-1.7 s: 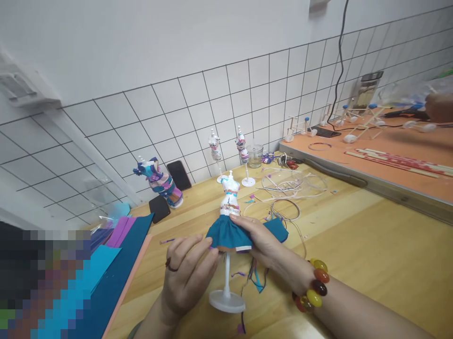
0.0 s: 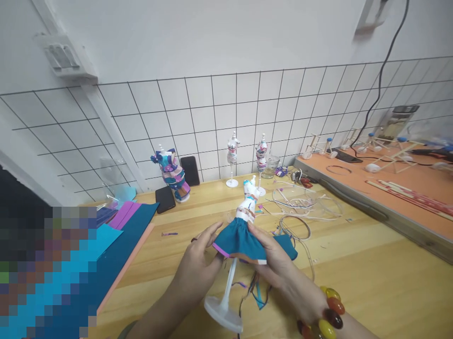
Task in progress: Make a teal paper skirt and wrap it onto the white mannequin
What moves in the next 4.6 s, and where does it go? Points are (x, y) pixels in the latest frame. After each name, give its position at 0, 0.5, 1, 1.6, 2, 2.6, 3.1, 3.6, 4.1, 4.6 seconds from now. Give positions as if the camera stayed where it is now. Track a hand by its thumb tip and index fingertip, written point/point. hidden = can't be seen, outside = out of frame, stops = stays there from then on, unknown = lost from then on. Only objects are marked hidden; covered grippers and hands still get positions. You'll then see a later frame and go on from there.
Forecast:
white mannequin with teal paper skirt: (240, 239) (232, 246) (226, 250) (227, 244) (222, 249) (224, 276) (232, 280) (216, 257) (220, 249) (224, 253)
left hand: (223, 249)/(223, 222) (214, 256)/(221, 224) (223, 246)/(232, 228) (224, 246)/(217, 219) (216, 236)/(204, 211) (217, 253)/(224, 229) (226, 254)/(231, 230) (214, 229)/(217, 227) (214, 226)/(218, 226) (216, 228)/(221, 226)
right hand: (247, 223)/(239, 227) (231, 244)/(224, 234) (231, 246)/(219, 233) (230, 247)/(223, 232) (231, 258)/(226, 226) (232, 260)/(221, 229) (230, 261)/(219, 236) (241, 229)/(228, 224) (234, 253)/(233, 230) (243, 247)/(230, 236)

